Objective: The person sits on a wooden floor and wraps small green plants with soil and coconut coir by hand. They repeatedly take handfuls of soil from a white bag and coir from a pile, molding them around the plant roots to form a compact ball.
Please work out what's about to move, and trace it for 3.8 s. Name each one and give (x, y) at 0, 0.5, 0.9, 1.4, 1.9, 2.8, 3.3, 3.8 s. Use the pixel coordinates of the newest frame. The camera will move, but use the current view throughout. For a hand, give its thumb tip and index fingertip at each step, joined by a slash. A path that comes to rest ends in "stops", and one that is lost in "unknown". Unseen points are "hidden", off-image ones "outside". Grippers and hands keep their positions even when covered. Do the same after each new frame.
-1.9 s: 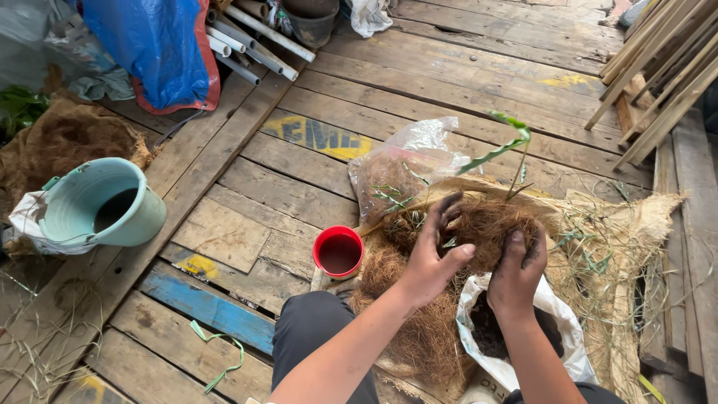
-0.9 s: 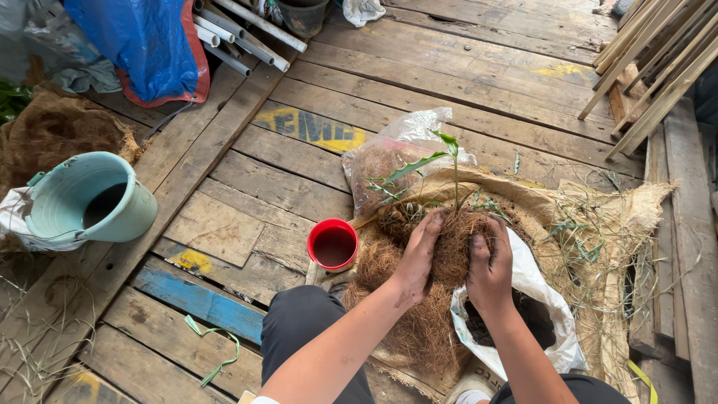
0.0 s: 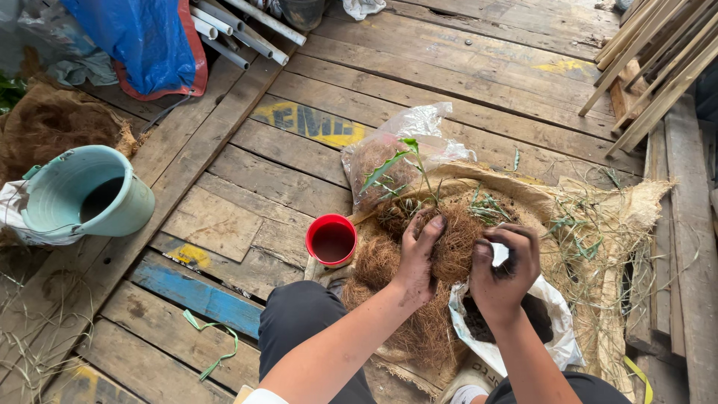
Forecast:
left hand: (441, 221)/(428, 211) (426, 212)/(408, 202) (441, 226)/(428, 212) (441, 226)/(434, 215) (453, 240)/(445, 223) (451, 235)/(456, 227) (449, 240)/(446, 219) (451, 241)/(454, 207)
right hand: (480, 237)/(491, 230) (444, 278)/(465, 231) (450, 279)/(464, 229) (448, 281)/(455, 227) (457, 281)/(466, 226) (450, 272)/(473, 223) (442, 269)/(466, 226) (452, 275)/(461, 233)

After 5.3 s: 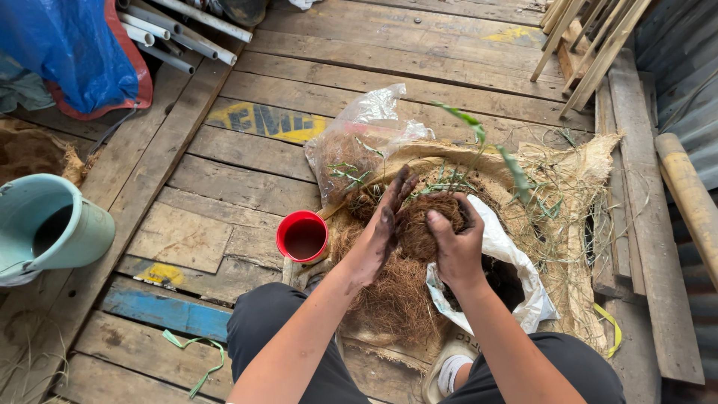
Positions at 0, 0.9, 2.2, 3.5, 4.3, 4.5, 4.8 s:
coir-wrapped root ball with green seedling: (429, 226) (449, 219) (403, 226) (396, 223) (403, 231) stops
left hand: (380, 212)/(402, 172) (407, 227)/(404, 206) (415, 229)/(401, 202) (372, 219)/(381, 200) (381, 219)/(382, 210) (363, 227)/(384, 218) (406, 233)/(394, 227)
right hand: (437, 216)/(447, 196) (457, 200)/(466, 186) (495, 218)/(445, 180) (422, 236)/(413, 207) (422, 235)/(428, 208) (421, 235)/(418, 211) (425, 232)/(421, 210)

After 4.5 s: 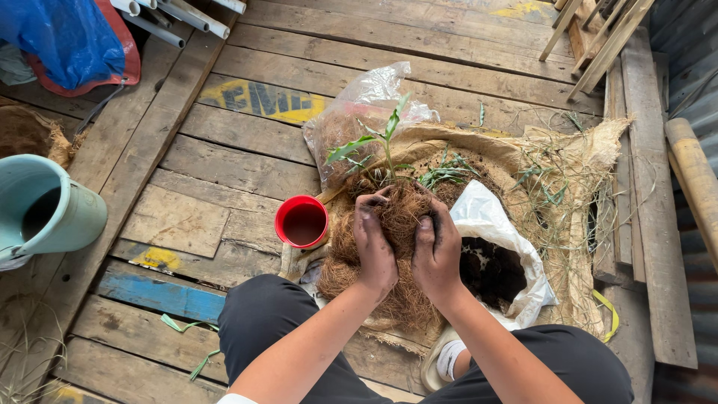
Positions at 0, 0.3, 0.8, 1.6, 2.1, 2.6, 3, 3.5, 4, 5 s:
coir-wrapped root ball with green seedling: (404, 219) (409, 219) (406, 226) (403, 225) (388, 220) (401, 220) (405, 218) (395, 226) (410, 219) (380, 217)
left hand: (363, 211)/(385, 202) (409, 218)/(395, 211) (410, 213)/(387, 198) (403, 211)/(396, 203) (332, 214)/(372, 192) (357, 213)/(395, 192) (359, 194)/(397, 174) (345, 200)/(382, 202) (376, 204)/(403, 196) (342, 196)/(372, 192)
right hand: (425, 220)/(421, 194) (428, 217)/(424, 193) (441, 229)/(421, 221) (418, 212)/(419, 208) (386, 244)/(398, 190) (391, 236)/(413, 194) (401, 229)/(414, 195) (387, 235)/(406, 205) (407, 218)/(422, 197) (396, 265)/(412, 261)

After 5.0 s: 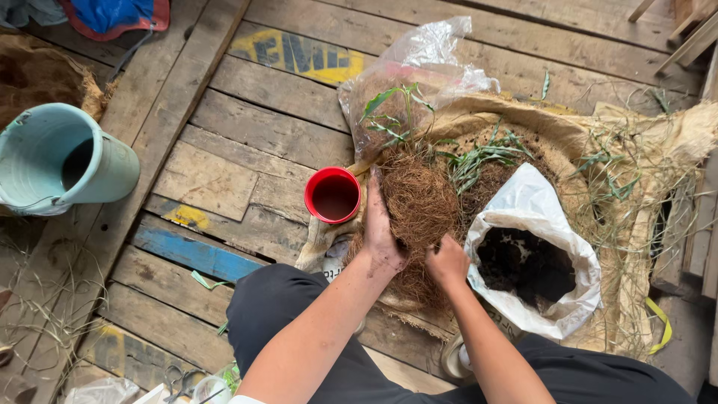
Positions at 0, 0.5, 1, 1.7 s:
left hand: (374, 174)/(410, 171) (378, 179)/(412, 180) (385, 178)/(422, 184) (380, 182)/(414, 186)
right hand: (426, 239)/(444, 235) (437, 216)/(443, 209) (431, 213)/(442, 215) (444, 221)/(442, 222)

